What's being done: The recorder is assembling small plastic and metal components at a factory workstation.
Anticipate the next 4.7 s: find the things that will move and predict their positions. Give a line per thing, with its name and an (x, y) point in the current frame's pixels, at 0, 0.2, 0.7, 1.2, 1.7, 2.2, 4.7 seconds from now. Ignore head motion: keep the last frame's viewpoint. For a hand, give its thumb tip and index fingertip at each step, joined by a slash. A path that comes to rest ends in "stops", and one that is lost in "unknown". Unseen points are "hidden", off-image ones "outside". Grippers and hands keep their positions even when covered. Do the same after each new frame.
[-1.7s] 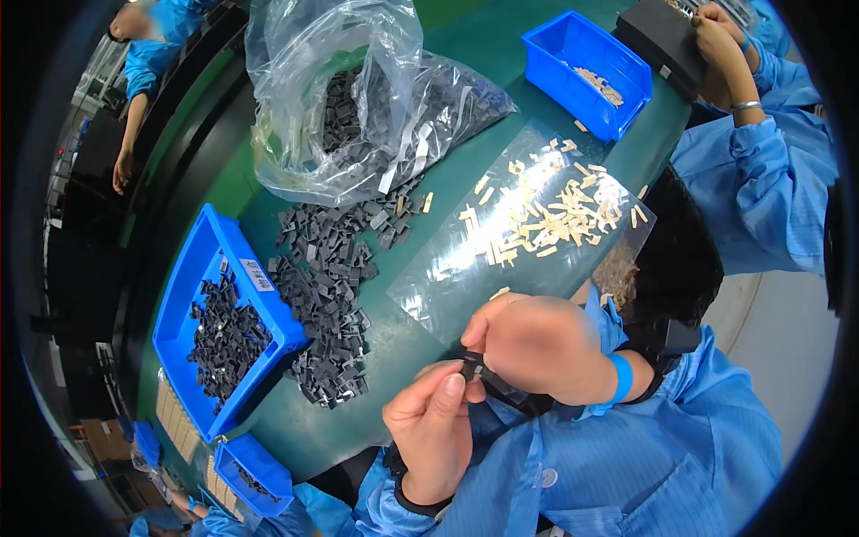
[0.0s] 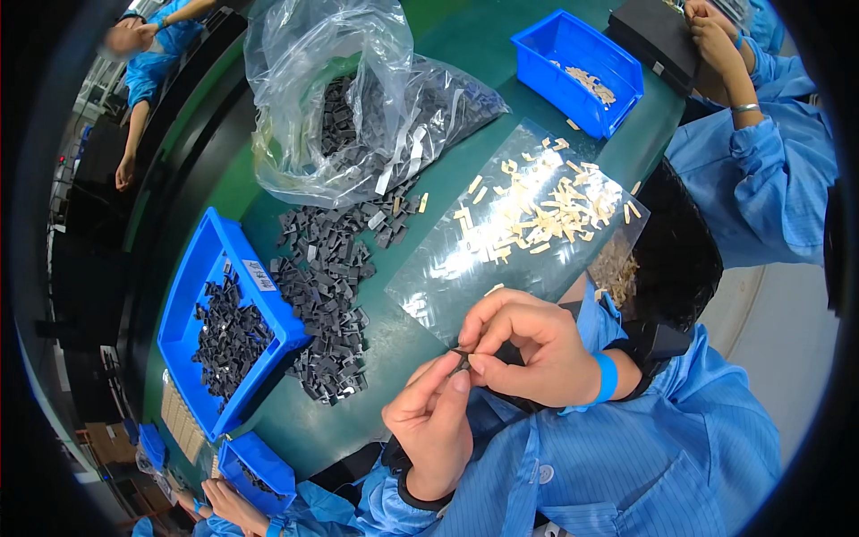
small black plastic piece: (463, 360) (464, 358) (465, 363) (469, 386) (487, 386) (525, 409) (508, 437)
left hand: (461, 382)/(453, 355) (459, 378)/(452, 357) (456, 381)/(449, 364) (471, 396)/(439, 341) (483, 396)/(479, 355) (478, 416)/(497, 388) (472, 435)/(500, 421)

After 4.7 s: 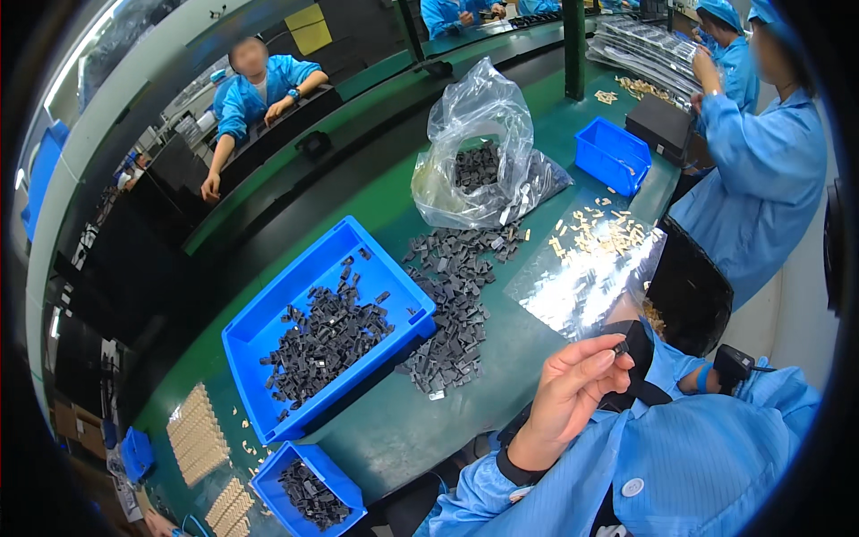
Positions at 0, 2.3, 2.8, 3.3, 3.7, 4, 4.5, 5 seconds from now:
left hand: (594, 360)/(613, 336) (653, 353)/(652, 350) (653, 352)/(654, 349) (648, 348)/(648, 347) (661, 325)/(670, 314) (697, 376)/(710, 368) (727, 396)/(742, 382) (620, 380)/(629, 358)

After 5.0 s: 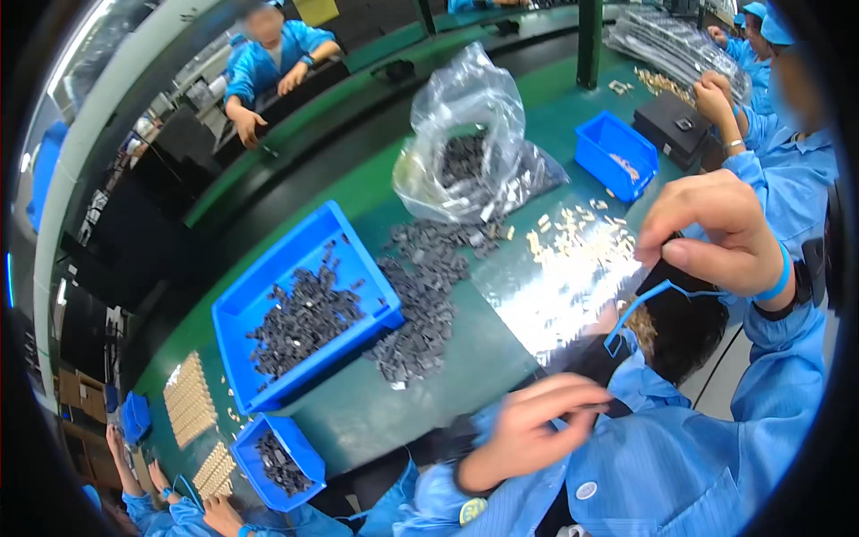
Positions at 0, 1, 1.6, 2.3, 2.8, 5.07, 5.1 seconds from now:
clear plastic sheet with yellow strips: (570, 278) (579, 273) (579, 271) (584, 265) stops
left hand: (584, 414)/(599, 394) (544, 283)/(530, 247) (535, 290)/(522, 252) (527, 289)/(508, 228) (534, 279)/(524, 218) (580, 339)/(580, 333) (579, 339)/(578, 333)
right hand: (667, 262)/(654, 254) (567, 248)/(560, 236) (565, 262)/(557, 248) (555, 278)/(552, 261) (551, 268)/(554, 261) (604, 329)/(601, 320) (603, 330)/(601, 321)

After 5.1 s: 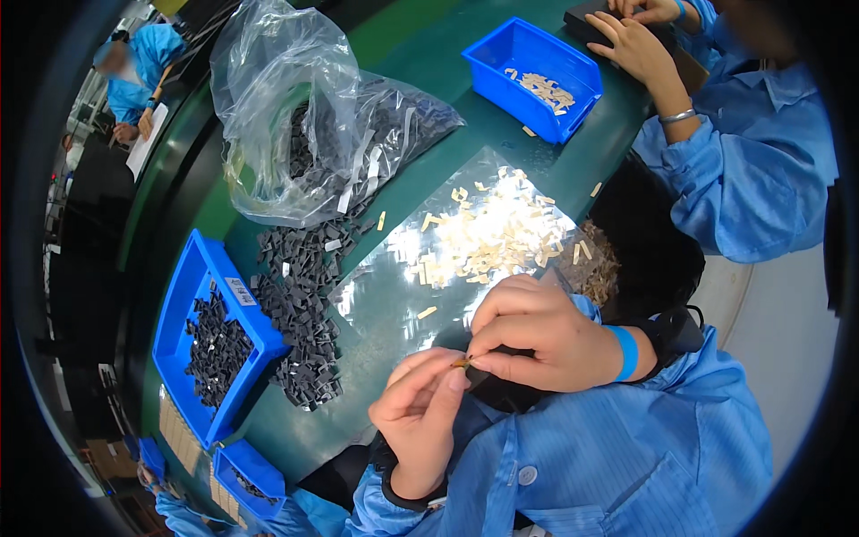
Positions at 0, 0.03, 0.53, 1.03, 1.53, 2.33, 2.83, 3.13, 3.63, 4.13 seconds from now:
black adhesive strip with yellow backing: (460, 362) (460, 362) (454, 352) (486, 307) (457, 337) (431, 320) (444, 320) (427, 376) (441, 345) (441, 352)
small black plastic piece: hidden hidden hidden hidden hidden hidden (383, 345) (446, 387) (454, 379) (442, 361)
left hand: (457, 369)/(461, 355) (456, 369)/(459, 356) (455, 365)/(447, 350) (435, 379)/(426, 361) (436, 400)/(462, 393) (342, 278)/(325, 268) (384, 349)/(381, 328) (430, 392)/(445, 375) (447, 395)/(436, 358) (441, 379)/(427, 350)
right hand: (487, 360)/(482, 349) (485, 361)/(481, 350) (469, 365)/(462, 355) (504, 312)/(507, 307) (481, 327)/(476, 321) (467, 307)/(467, 300) (464, 357)/(455, 320) (455, 396)/(436, 368) (469, 385)/(452, 340) (463, 361)/(460, 357)

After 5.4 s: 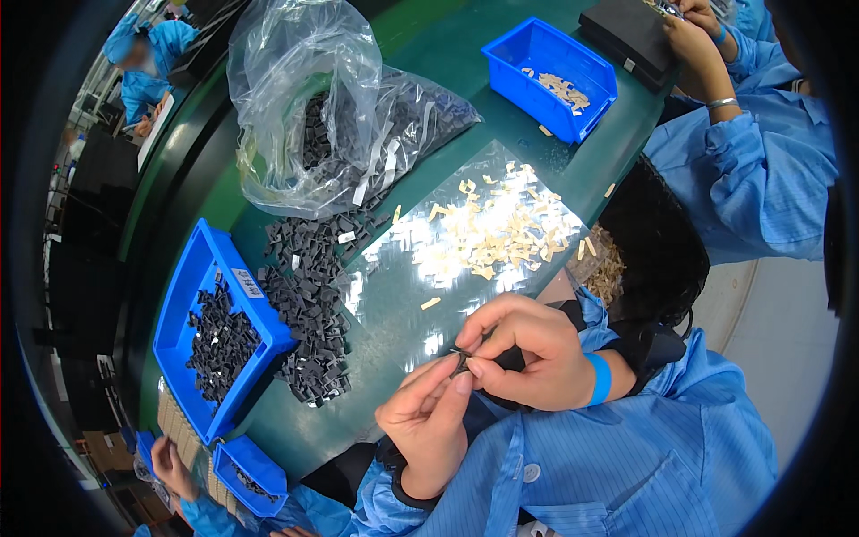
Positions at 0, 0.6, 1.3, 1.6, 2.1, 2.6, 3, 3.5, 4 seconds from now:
small black plastic piece: (460, 362) (459, 374) (470, 376) (468, 367) hidden hidden hidden hidden hidden
left hand: (463, 380)/(449, 355) (458, 385)/(443, 352) (468, 385)/(460, 347) (448, 382)/(460, 355) (196, 367)/(170, 342) (426, 255)/(393, 220) (415, 246)/(413, 208) (434, 245)/(426, 187) (433, 246)/(428, 190)
right hand: (470, 372)/(483, 359) (478, 374)/(469, 356) (475, 379)/(489, 377) (476, 385)/(488, 363) (491, 252)/(503, 233) (443, 219)/(436, 212) (431, 230)/(433, 222) (429, 234)/(454, 229) (449, 235)/(458, 228)

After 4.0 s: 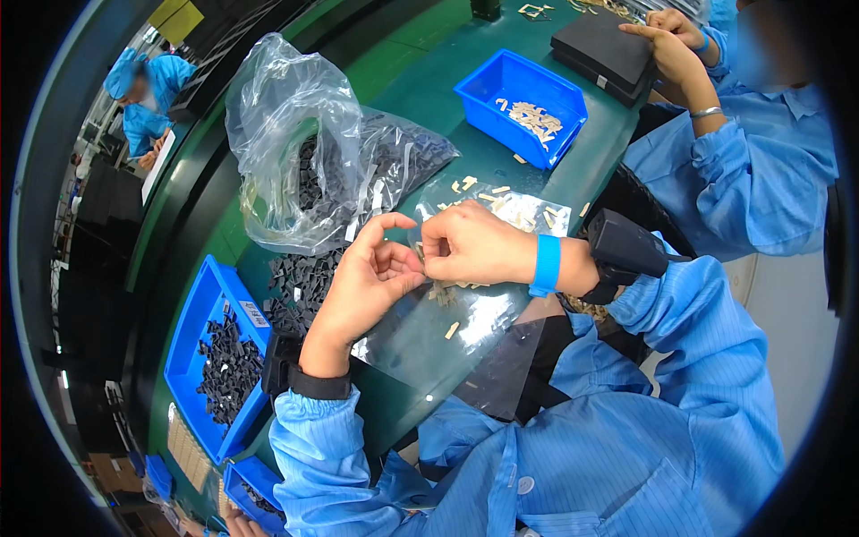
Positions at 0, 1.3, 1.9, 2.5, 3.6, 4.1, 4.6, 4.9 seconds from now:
black adhesive strip with yellow backing: hidden (455, 367) (452, 370) (449, 366) (464, 320) (446, 352) (443, 291) (444, 291)
left hand: (420, 277)/(412, 226) (460, 382)/(463, 367) (453, 381)/(465, 376) (445, 378)/(441, 362) (431, 392)/(438, 382) (433, 378)/(431, 357) (323, 283)/(317, 274) (302, 295)/(298, 288)
right hand: (434, 266)/(442, 259) (472, 374)/(463, 358) (497, 284)/(492, 278) (464, 367)/(458, 354) (481, 319)/(479, 312) (457, 349)/(461, 346) (462, 294)/(469, 294) (462, 296)/(469, 295)

